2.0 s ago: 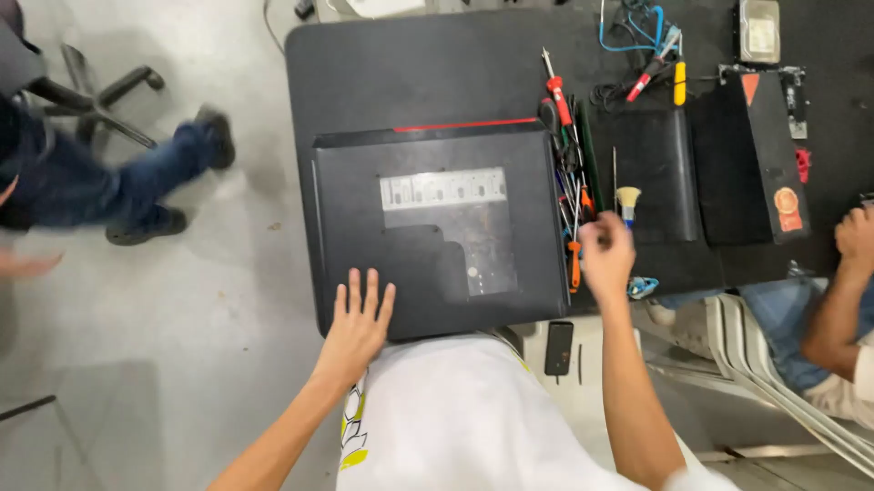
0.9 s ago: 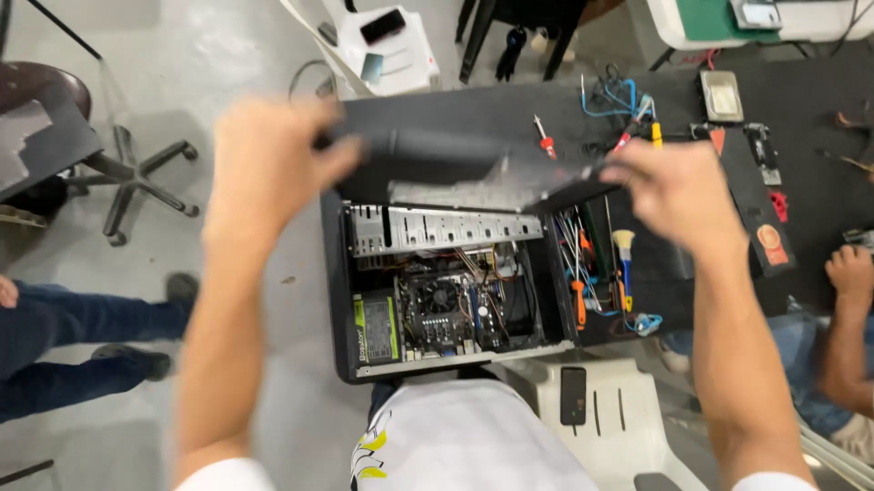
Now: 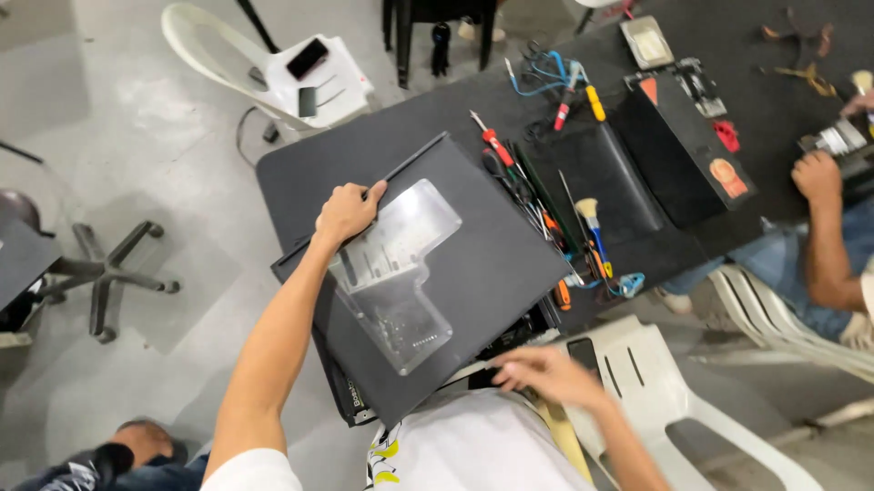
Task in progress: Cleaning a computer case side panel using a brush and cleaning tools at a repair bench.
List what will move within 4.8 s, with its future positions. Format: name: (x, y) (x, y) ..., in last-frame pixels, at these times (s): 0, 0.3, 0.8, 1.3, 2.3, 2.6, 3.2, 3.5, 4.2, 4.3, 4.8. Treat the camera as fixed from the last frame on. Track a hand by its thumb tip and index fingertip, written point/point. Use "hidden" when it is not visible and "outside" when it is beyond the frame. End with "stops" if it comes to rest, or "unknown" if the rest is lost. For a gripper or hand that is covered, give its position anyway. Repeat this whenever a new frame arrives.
blue and yellow paintbrush: (595, 236) (595, 236) (599, 232) (498, 199) (321, 259) (325, 252) (458, 186) (488, 177) (457, 169) (389, 204) (294, 260)
left hand: (382, 181)/(361, 217) (397, 204)/(381, 224) (406, 214)/(391, 208) (299, 260)/(286, 246) (313, 267)/(308, 245) (324, 265)/(315, 249) (334, 260)/(295, 243) (335, 263)/(296, 247) (336, 259)/(296, 241) (313, 261)/(293, 242) (266, 278)/(266, 254)
right hand: (507, 368)/(492, 364) (623, 236)/(619, 236) (602, 246)/(607, 245) (509, 208)/(511, 197) (326, 267)/(330, 263) (314, 263)/(315, 258) (443, 191)/(460, 207) (473, 172)/(473, 178) (440, 165)/(443, 174) (382, 203)/(387, 210) (275, 272)/(296, 285)

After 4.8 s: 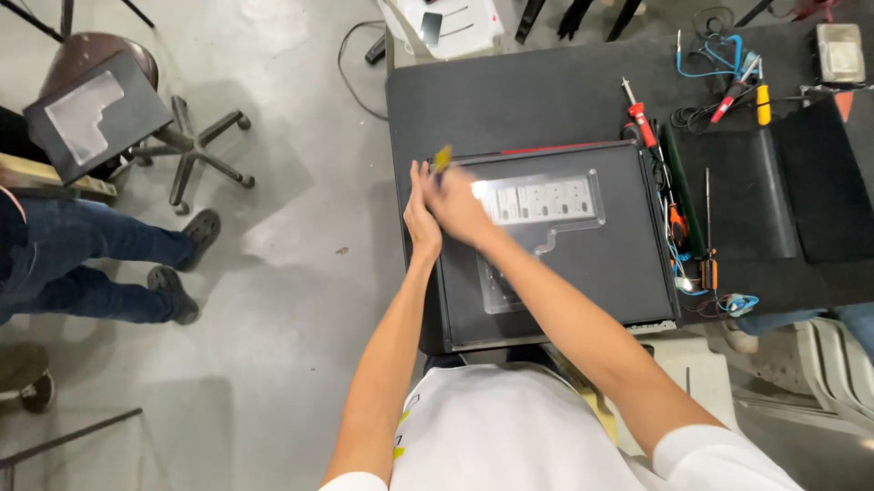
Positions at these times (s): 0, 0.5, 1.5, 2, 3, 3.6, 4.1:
blue and yellow paintbrush: (440, 175) (476, 154) (549, 252) (577, 212) (481, 209) (508, 280) (601, 298)
left hand: (414, 183)/(415, 161) (415, 184)/(425, 162) (453, 185)/(423, 164) (455, 180)/(424, 161) (428, 180)/(420, 157) (451, 187)/(421, 163) (454, 192)/(421, 168)
right hand: (423, 180)/(433, 200) (458, 142)/(458, 157) (537, 257)/(539, 258) (555, 229)/(557, 226) (461, 228)/(472, 233) (502, 302)/(499, 303) (580, 319)/(592, 324)

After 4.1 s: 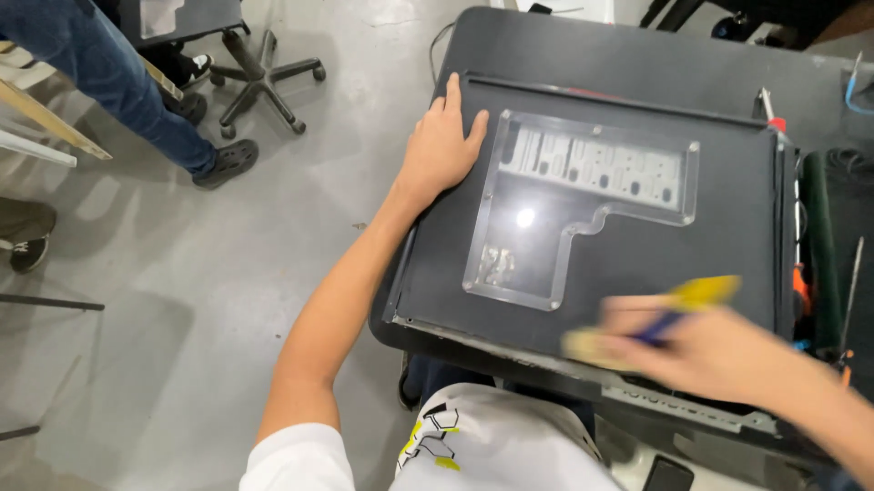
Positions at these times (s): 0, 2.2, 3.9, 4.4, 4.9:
blue and yellow paintbrush: (655, 325) (690, 318) (646, 224) (664, 240) (664, 269)
left hand: (484, 115)/(452, 76) (653, 137)/(645, 97) (650, 265)/(663, 249) (668, 301)/(687, 294) (674, 320)/(649, 329)
right hand: (608, 345)/(626, 366) (640, 306)/(640, 330) unknown

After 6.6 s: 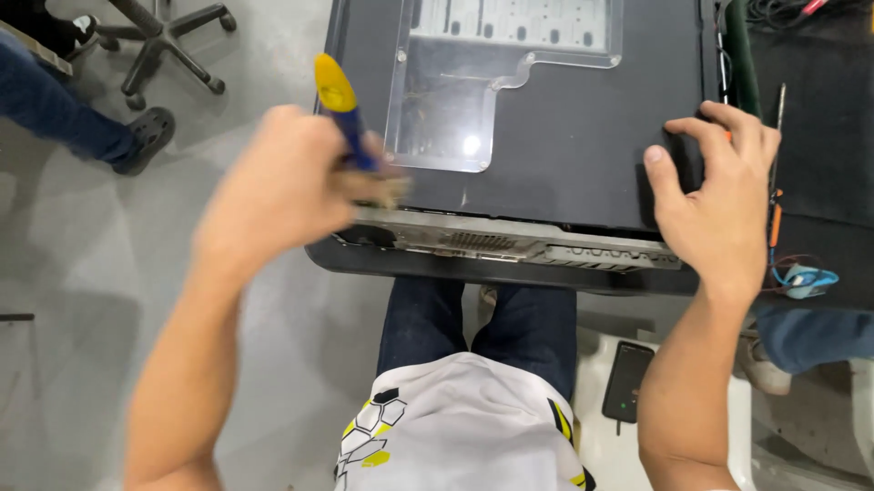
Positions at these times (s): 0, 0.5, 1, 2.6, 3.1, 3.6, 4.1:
blue and yellow paintbrush: (355, 134) (365, 118) (389, 58) (551, 20) (528, 3) (540, 4) outside
left hand: (347, 182)/(380, 184) (351, 172)/(354, 174) (364, 112)/(401, 112) (473, 57)/(477, 39) (452, 29)/(461, 24) (456, 36)/(466, 30) (532, 42)/(530, 22)

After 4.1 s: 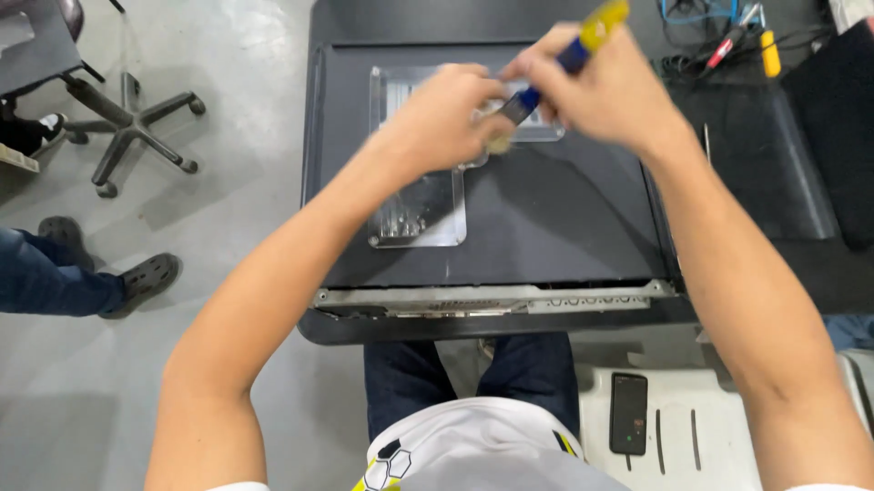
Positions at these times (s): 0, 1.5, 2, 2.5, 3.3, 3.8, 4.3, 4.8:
blue and yellow paintbrush: (553, 78) hidden hidden (817, 365) (647, 72) (649, 70) (623, 25) (313, 93)

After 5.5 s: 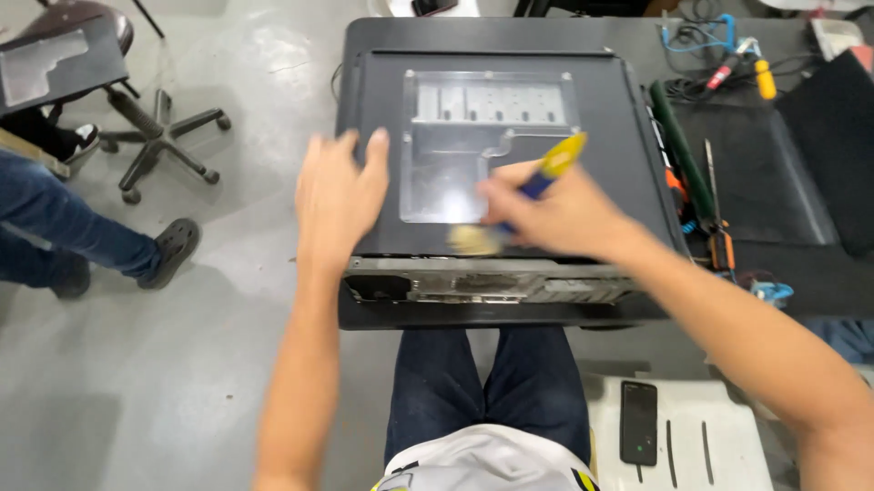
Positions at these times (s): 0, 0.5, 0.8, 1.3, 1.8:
blue and yellow paintbrush: (522, 194) (687, 133) (591, 13) (650, 68) (675, 98)
left hand: (388, 135)/(366, 144) (506, 75)/(482, 45) (510, 78)/(484, 43) (510, 80)/(484, 46) (512, 79)/(488, 52)
right hand: (486, 186)/(493, 218) (660, 103)/(650, 152) outside/(584, 2) (625, 37)/(639, 79) (638, 87)/(652, 124)

